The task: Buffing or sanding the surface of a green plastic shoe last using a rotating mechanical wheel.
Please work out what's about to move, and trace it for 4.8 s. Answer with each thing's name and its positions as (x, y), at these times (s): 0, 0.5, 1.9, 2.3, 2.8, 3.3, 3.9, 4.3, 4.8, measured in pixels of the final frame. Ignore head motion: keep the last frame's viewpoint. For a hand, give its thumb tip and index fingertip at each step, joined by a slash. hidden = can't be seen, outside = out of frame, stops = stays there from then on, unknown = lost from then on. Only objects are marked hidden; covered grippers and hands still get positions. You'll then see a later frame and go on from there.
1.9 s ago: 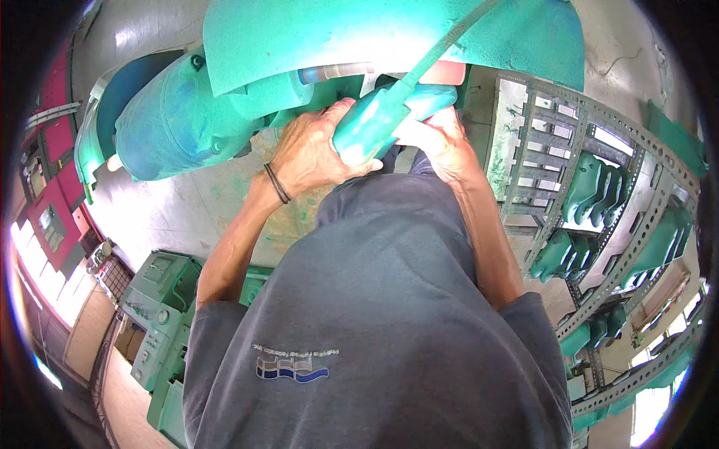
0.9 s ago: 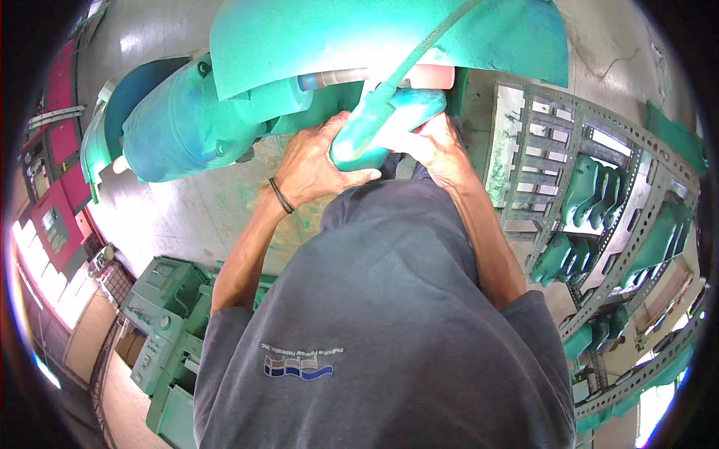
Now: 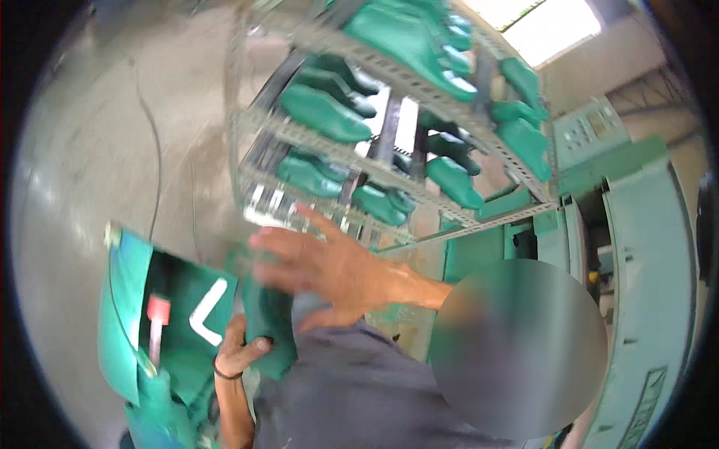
green plastic shoe last: (268, 320) (550, 87) hidden hidden hidden hidden hidden hidden hidden
green plastic shoe last: hidden hidden (511, 129) (263, 343) (235, 328) (249, 307) (253, 313) (228, 324) (217, 321)
left hand: (273, 343)/(275, 316) (302, 239)/(372, 220) (337, 253)/(363, 240) (240, 314)/(251, 295) (195, 314)/(204, 294) (209, 321)/(209, 307) (209, 325)/(214, 317) (182, 315)/(191, 290) (174, 318)/(183, 290)
right hand: (297, 321)/(258, 262) (531, 112)/(549, 75) (477, 200)/(483, 133) (285, 330)/(247, 313) (231, 341)/(235, 331) (241, 286)/(248, 306) (253, 301)/(248, 293) (217, 329)/(225, 324) (196, 314)/(206, 325)

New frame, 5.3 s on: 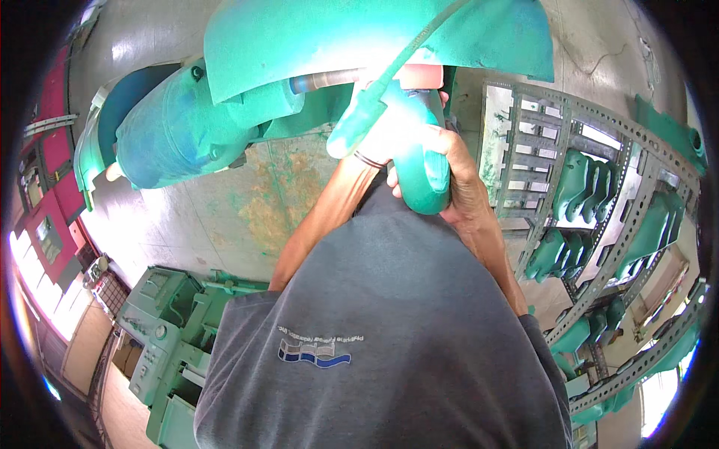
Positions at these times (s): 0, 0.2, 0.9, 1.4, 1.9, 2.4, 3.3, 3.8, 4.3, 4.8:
green plastic shoe last: (420, 152) (419, 154) (411, 147) (416, 155) (420, 157) (419, 154) (410, 148) (407, 142) (404, 144) (395, 141)
right hand: (431, 132)/(397, 141) (428, 134)/(400, 136) (431, 126)/(393, 128) (430, 134)/(394, 141) (432, 139)/(397, 154) (432, 120)/(401, 134) (426, 125)/(389, 122) (427, 109)/(394, 111) (428, 112)/(392, 110) (422, 108)/(388, 105)

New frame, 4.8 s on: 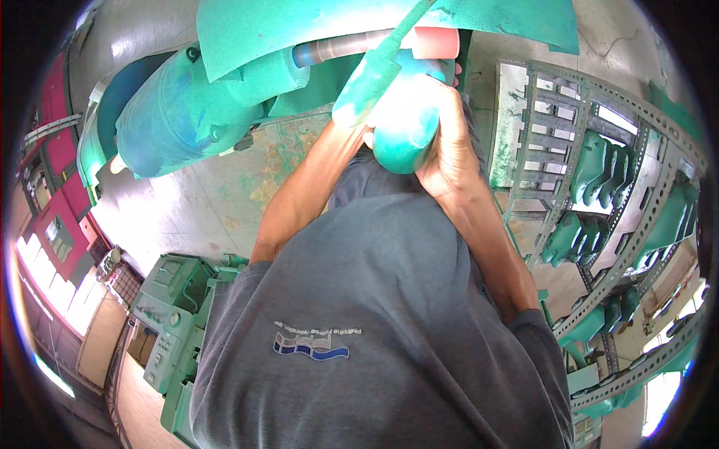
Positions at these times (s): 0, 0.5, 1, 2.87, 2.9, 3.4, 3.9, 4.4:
green plastic shoe last: (409, 116) (418, 120) (419, 121) (438, 130) stops
left hand: (399, 39)/(445, 47) (405, 48)/(443, 50) (406, 48)/(440, 52) (399, 54)/(434, 51) (398, 54)/(434, 51) (405, 45)/(441, 48) (397, 52)/(439, 54) (402, 56)/(422, 50)
right hand: (438, 80)/(401, 78) (443, 79)/(400, 90) (446, 83)/(400, 88) (449, 81)/(416, 104) (448, 82)/(416, 105) (448, 97)/(415, 111) (449, 91)/(413, 109) (464, 91)/(415, 114)

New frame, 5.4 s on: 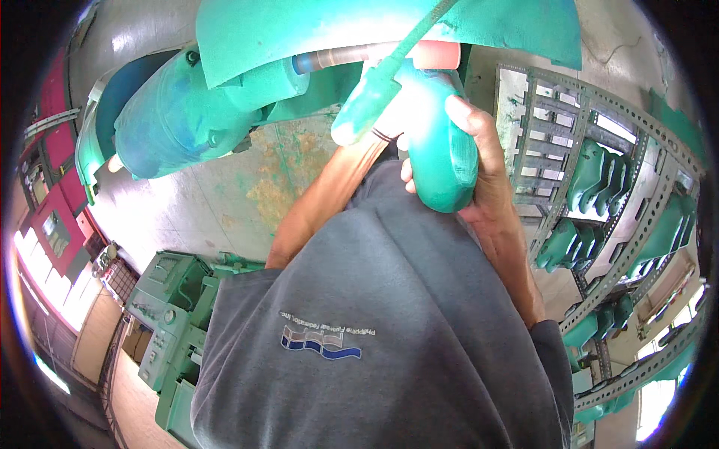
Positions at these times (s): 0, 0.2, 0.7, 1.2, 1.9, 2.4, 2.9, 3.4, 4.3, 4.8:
green plastic shoe last: (438, 140) (435, 139) (437, 141) (425, 136) (422, 138) (421, 138) (431, 145) (445, 143) stops
left hand: (395, 49)/(435, 50) (394, 46)/(440, 51) (413, 67)/(433, 57) (396, 44)/(436, 54) (413, 44)/(451, 59) (390, 40)/(450, 62) (391, 67)/(430, 72) (371, 85)/(401, 80) (374, 81)/(404, 71) (376, 71)/(412, 65)
right hand: (461, 99)/(413, 119) (456, 98)/(411, 118) (459, 104)/(413, 120) (455, 92)/(399, 101) (448, 98)/(401, 106) (442, 102)/(402, 111) (447, 113)/(407, 136) (469, 98)/(417, 110) (465, 101)/(414, 123) (474, 98)/(421, 122)

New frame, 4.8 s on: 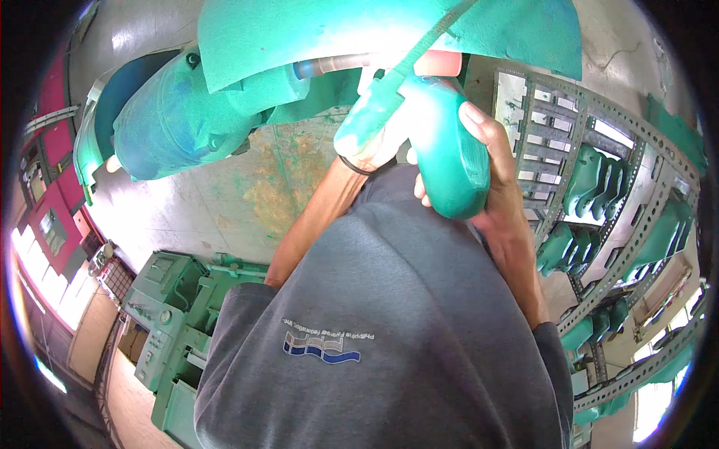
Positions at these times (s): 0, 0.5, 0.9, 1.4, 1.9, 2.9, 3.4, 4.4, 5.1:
green plastic shoe last: (444, 147) (430, 139) (425, 135) (415, 132) (422, 149) (434, 147) (437, 148) (443, 154) (449, 153)
left hand: (376, 76)/(412, 71) (375, 75)/(404, 74) (377, 70)/(406, 66) (400, 96)/(398, 68) (375, 78)/(415, 69) (389, 92)/(409, 79) (380, 87)/(406, 77) (391, 88)/(402, 74) (380, 91)/(401, 77)
right hand: (474, 107)/(420, 129) (457, 107)/(413, 128) (449, 109)/(409, 112) (443, 113)/(411, 101) (451, 129)/(396, 131) (456, 117)/(405, 128) (462, 116)/(411, 130) (450, 155)/(437, 144) (463, 136)/(434, 156)

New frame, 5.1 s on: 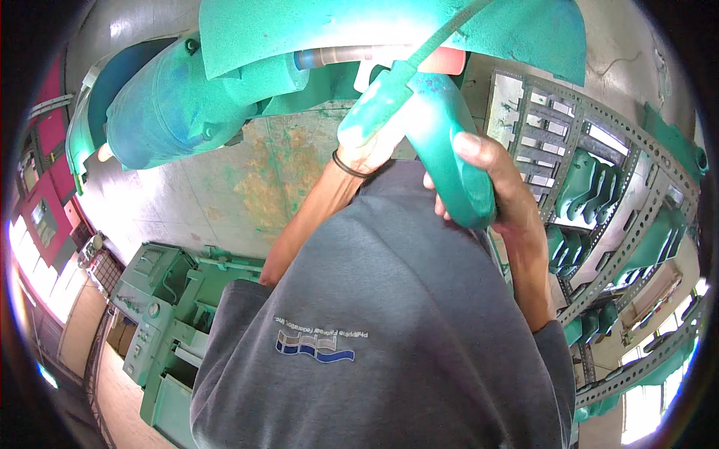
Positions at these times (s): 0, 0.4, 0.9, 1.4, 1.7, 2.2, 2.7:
green plastic shoe last: (446, 150) (443, 147) (436, 136) (428, 129) (415, 125) (437, 163) (500, 205)
left hand: (379, 85)/(401, 73) (383, 83)/(400, 70) (379, 68)/(403, 67) (400, 65)/(411, 63) (400, 59)/(422, 61) (427, 123)/(449, 99) (460, 181)/(461, 102)
right hand: (463, 133)/(431, 152) (456, 131)/(431, 142) (452, 116)/(419, 129) (452, 115)/(411, 116) (443, 115)/(399, 110) (452, 213)/(421, 171) (525, 250)/(530, 205)

